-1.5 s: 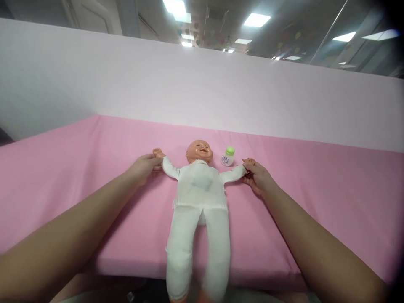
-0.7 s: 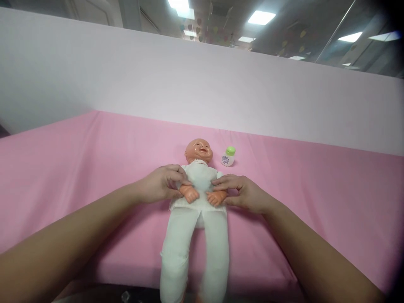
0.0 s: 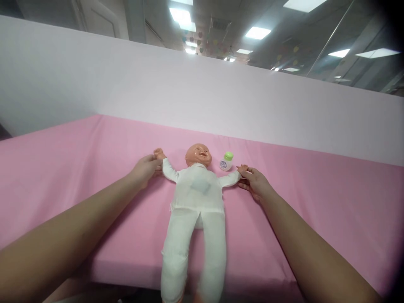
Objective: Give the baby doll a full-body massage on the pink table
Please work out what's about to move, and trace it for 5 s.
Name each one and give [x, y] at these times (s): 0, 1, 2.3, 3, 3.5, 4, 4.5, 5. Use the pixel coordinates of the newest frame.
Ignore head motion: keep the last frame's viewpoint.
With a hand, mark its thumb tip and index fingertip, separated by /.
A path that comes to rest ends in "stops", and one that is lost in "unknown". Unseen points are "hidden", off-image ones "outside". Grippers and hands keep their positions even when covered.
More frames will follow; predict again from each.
baby doll in white outfit: [198, 195] [197, 196] [203, 187] stops
left hand: [167, 160]/[163, 160] [164, 157]/[160, 157] [186, 232]/[209, 204] [185, 186]/[198, 174] [190, 226]/[210, 206] [184, 186]/[194, 174] [194, 231]/[214, 214] [189, 189]/[200, 180]
right hand: [239, 169]/[240, 167] [240, 166]/[236, 162] [238, 168]/[241, 164] [216, 177]/[212, 167] [238, 169]/[239, 168] [214, 178]/[210, 169] [241, 164]/[243, 163] [224, 172]/[224, 164]

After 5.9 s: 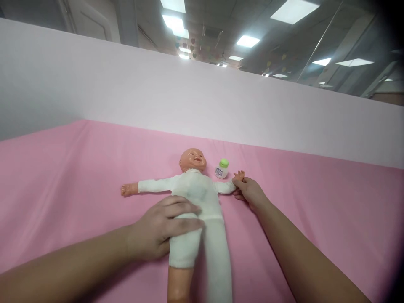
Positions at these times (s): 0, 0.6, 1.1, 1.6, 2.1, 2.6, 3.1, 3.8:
left hand: [186, 233]/[205, 224] [183, 207]/[194, 197] [184, 237]/[202, 223] [178, 202]/[189, 190] [183, 263]/[210, 239] [175, 202]/[191, 192] [184, 246]/[206, 228] [176, 196]/[187, 188]
right hand: [233, 179]/[235, 180] [215, 186]/[212, 175] [235, 179]/[238, 177] [218, 186]/[215, 173] [237, 176]/[242, 169] [222, 181]/[222, 170] [236, 174]/[244, 165] [211, 189]/[206, 180]

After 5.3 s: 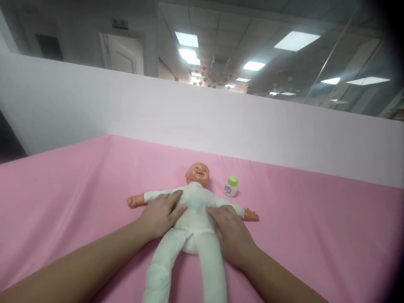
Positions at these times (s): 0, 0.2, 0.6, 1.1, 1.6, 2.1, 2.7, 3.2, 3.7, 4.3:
left hand: [186, 205]/[184, 193] [183, 203]/[179, 190] [183, 200]/[171, 183] [184, 205]/[189, 201] [182, 204]/[173, 179] [181, 207]/[177, 184] [184, 213]/[192, 202] [181, 204]/[182, 180] unknown
right hand: [217, 226]/[205, 211] [205, 256]/[191, 228] [203, 284]/[193, 267] [214, 230]/[203, 211] outside [187, 302]/outside [203, 229]/[197, 217] [192, 285]/[188, 269] outside [207, 223]/[203, 206]

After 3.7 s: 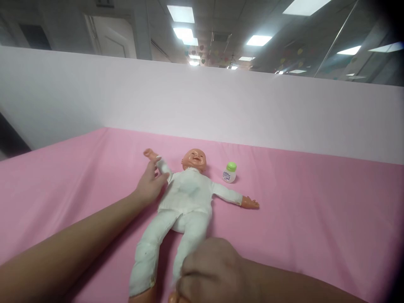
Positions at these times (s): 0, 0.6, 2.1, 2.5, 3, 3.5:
right hand: outside/[185, 292] [203, 209]/[198, 193] [205, 203]/[202, 188] [194, 268]/[195, 252] [185, 302]/[187, 293] [206, 205]/[201, 191]

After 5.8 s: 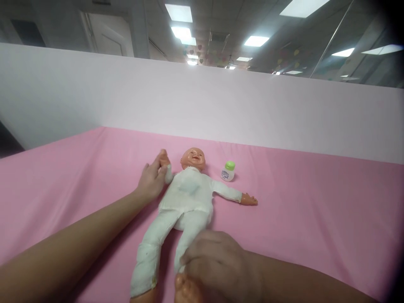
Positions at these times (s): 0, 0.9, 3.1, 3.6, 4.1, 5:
baby doll in white outfit: [188, 196] [189, 195] [182, 192] [184, 192] [192, 189] [199, 188]
left hand: [170, 167]/[170, 155] [158, 167]/[152, 153] unknown
right hand: [193, 296]/[190, 282] [201, 266]/[201, 255] [203, 202]/[201, 185] [218, 188]/[222, 185] [221, 188]/[223, 186] [200, 221]/[209, 179]

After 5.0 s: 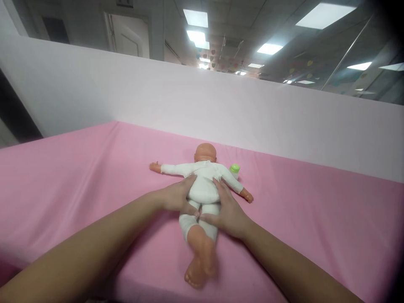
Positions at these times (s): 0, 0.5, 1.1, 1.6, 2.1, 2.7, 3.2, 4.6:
baby doll in white outfit: [205, 185] [204, 183] [203, 185] [203, 186] [203, 185] [204, 192] [205, 192] [206, 197]
left hand: [198, 209]/[202, 175] [192, 210]/[193, 172] [199, 216]/[198, 213] [195, 185]/[191, 173] [202, 212]/[200, 210] [203, 207]/[207, 204] [206, 196]/[205, 201] [204, 202]/[209, 182]
right hand: [203, 216]/[215, 178] [210, 215]/[213, 180] [209, 217]/[204, 209] [213, 208]/[207, 198] [209, 211]/[208, 206] [207, 211]/[203, 199] [208, 210]/[204, 197] [205, 206]/[208, 183]

